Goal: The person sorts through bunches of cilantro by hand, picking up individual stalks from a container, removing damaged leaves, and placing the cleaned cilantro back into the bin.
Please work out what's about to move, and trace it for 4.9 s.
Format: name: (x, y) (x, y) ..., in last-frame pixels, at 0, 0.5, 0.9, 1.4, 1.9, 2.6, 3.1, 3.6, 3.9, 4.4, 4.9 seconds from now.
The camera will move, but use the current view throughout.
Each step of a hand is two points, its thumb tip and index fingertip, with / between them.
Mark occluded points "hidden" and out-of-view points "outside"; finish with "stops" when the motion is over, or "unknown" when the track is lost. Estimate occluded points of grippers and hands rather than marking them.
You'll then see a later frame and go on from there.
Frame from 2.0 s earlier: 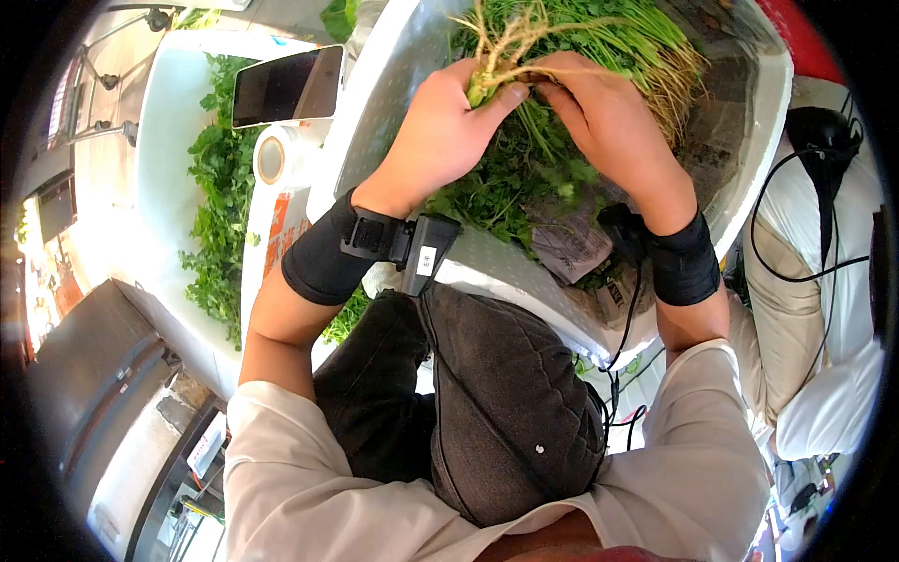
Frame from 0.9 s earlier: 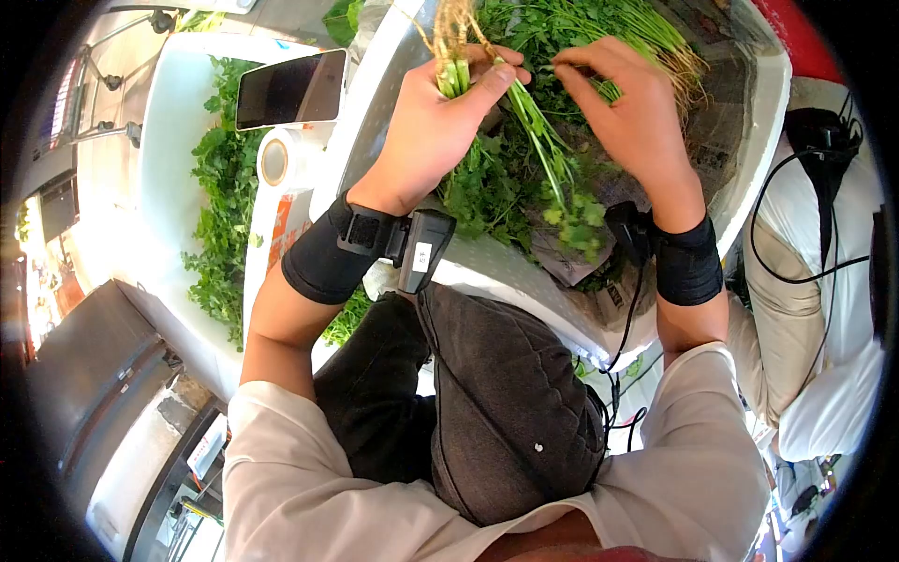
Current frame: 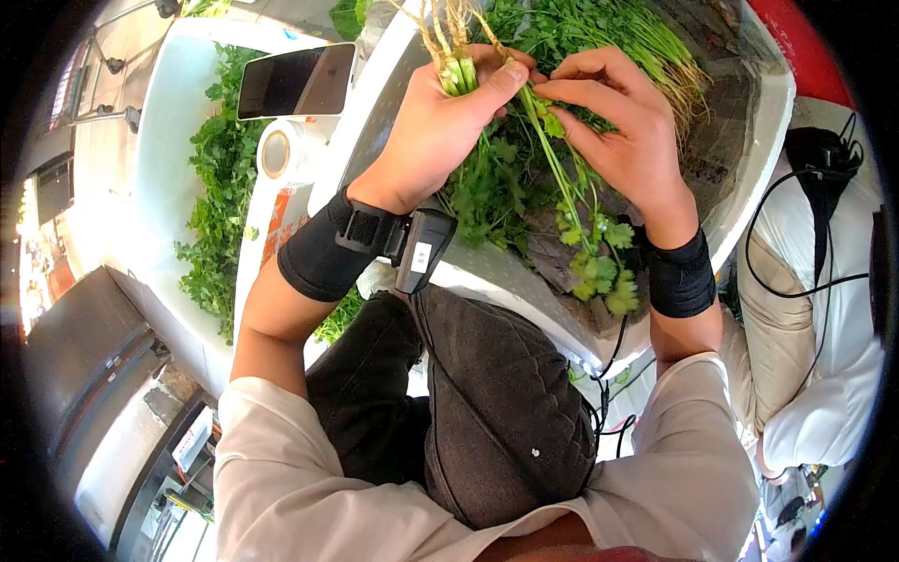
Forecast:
bunch of cilantro with roots: (471, 112) (480, 111) (480, 109) (486, 116) (468, 111) (466, 112) (465, 110) (478, 109) (493, 113) (490, 108) (483, 115)
leafy cilantro stalk: (548, 148) (555, 154) (561, 153) (549, 154) (531, 125) (504, 123) (512, 104) hidden hidden hidden hidden
left hand: (521, 69)/(532, 64) (537, 85)/(542, 78) (539, 87)/(543, 84) (549, 100)/(558, 102) (503, 54)/(523, 52) (504, 57)/(510, 52) (475, 39)/(488, 40) (480, 39)/(505, 49) (470, 29)/(508, 45) (491, 47)/(508, 58) (472, 43)/(478, 52)
right hand: (563, 105)/(546, 82) (562, 97)/(564, 76) (561, 102)/(560, 75) (646, 46)/(636, 28) (583, 69)/(571, 51) (553, 91)/(545, 71) (535, 119)/(519, 111) (525, 129)/(510, 111) (521, 124)/(510, 106) (526, 122)/(522, 98) (522, 125)/(517, 104)

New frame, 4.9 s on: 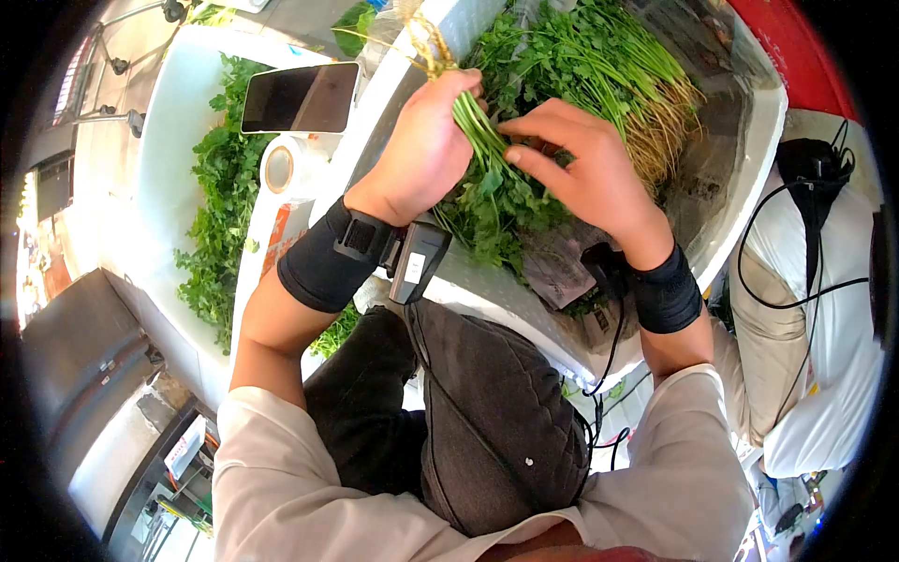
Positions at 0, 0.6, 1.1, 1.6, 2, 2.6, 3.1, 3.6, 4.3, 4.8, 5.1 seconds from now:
bunch of cilantro with roots: (480, 138) (486, 134) (504, 132) (474, 149) (477, 140) (460, 142) (459, 143) (462, 149) (486, 153) (483, 151) (476, 154)
cilantro stalk with long thick root: hidden hidden hidden hidden hidden (597, 107) (602, 88) (643, 35) (555, 134) (550, 115) (536, 106)
left hand: (471, 67)/(477, 75) (471, 76)/(475, 93) (504, 89)/(516, 101) (445, 44)/(469, 89) (439, 38)/(464, 98) (429, 45)/(466, 79) (448, 49)/(477, 77) (457, 52)/(479, 91) (532, 127)/(542, 89) (538, 120)/(544, 93) (520, 95)/(529, 78)
right hand: (518, 147)/(513, 127) (499, 167)/(513, 107) (500, 165)/(504, 130) (546, 103)/(532, 99) (528, 143)/(520, 119) (596, 117)/(605, 96) (607, 98)/(606, 71) (621, 56)/(632, 46) (573, 145)/(550, 112) (557, 117)/(555, 96) (565, 108)/(556, 88)

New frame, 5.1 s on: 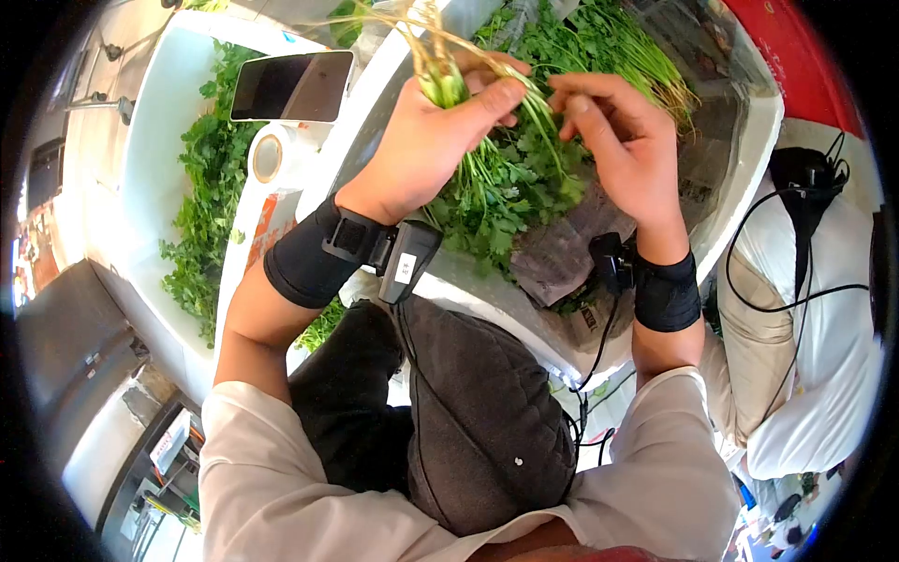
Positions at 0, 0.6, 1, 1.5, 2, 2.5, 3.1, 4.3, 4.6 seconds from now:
bunch of cilantro with roots: (471, 148) (475, 150) (474, 152) (487, 157) (473, 151) (474, 151) (471, 151) (484, 148) (486, 148)
cilantro stalk with long thick root: (534, 101) (540, 112) (540, 123) (543, 146) (534, 115) (532, 115) (530, 106) (532, 127) (533, 134)
left hand: (518, 89)/(528, 73) (505, 67)/(522, 65) (524, 99)/(527, 81) (545, 142)/(536, 129) (518, 96)/(529, 85) (524, 88)/(525, 83) (510, 81)/(514, 79) (534, 119)/(530, 107) (533, 126)/(532, 119)
right hand: (564, 104)/(555, 84) (553, 126)/(549, 93) (563, 113)/(559, 91) (583, 98)/(582, 81) (565, 101)/(555, 67) (564, 110)/(558, 83) (549, 123)/(553, 95) (571, 100)/(576, 83) (569, 99)/(570, 84)

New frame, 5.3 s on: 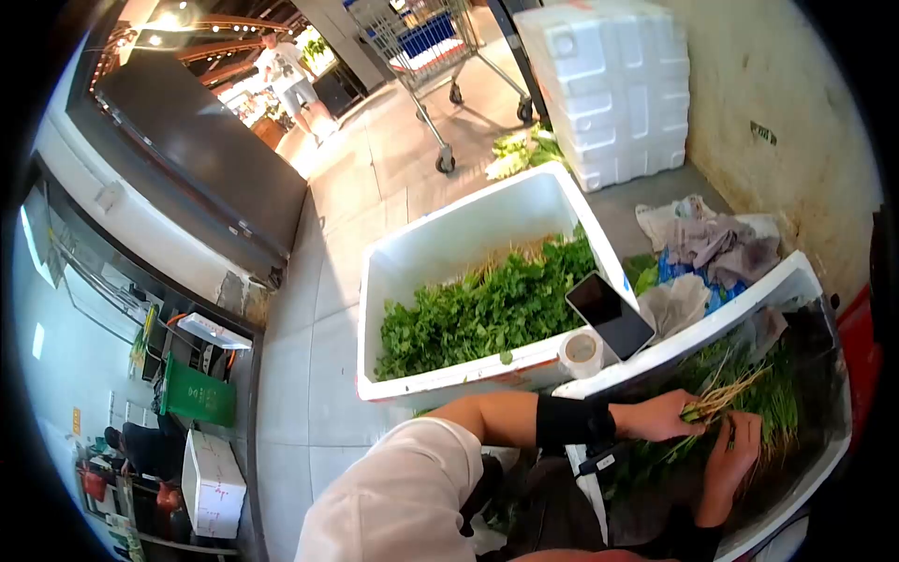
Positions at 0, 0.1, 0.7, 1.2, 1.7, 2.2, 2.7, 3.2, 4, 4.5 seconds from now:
left hand: (703, 428)/(703, 418) (703, 426)/(703, 417) (705, 426)/(699, 420) (706, 405)/(706, 401) (707, 387)/(709, 390) (707, 391)/(712, 394) (708, 394)/(711, 394) (707, 402)/(707, 395) (707, 414)/(709, 406) (710, 413)/(715, 406)
right hand: (730, 416)/(732, 409) (730, 416)/(730, 409) (739, 413)/(739, 410) (719, 418)/(724, 404) (702, 428)/(719, 398) (709, 424)/(717, 404) stops

